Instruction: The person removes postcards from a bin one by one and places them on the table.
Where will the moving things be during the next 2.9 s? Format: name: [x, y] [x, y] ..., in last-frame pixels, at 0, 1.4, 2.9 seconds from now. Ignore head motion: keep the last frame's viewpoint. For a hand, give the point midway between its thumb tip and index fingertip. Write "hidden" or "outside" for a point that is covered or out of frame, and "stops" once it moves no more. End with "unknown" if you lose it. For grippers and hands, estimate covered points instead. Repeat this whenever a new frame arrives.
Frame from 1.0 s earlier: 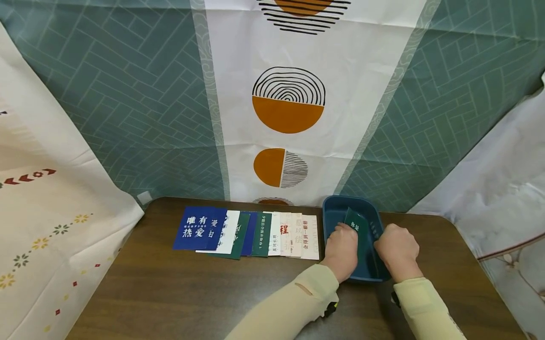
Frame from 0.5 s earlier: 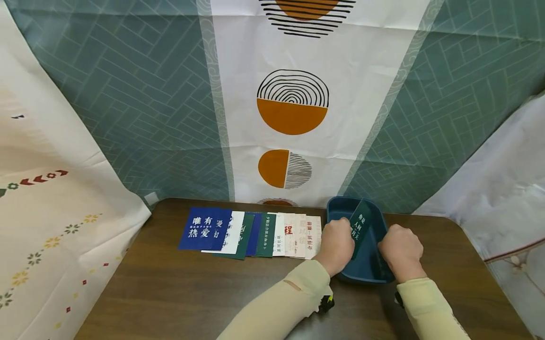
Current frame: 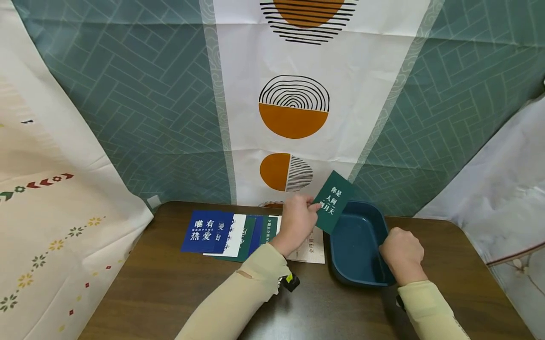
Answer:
dark green postcard with white Chinese characters: [332, 201] [214, 196] [195, 231]
left hand: [317, 203] [195, 202] [177, 235]

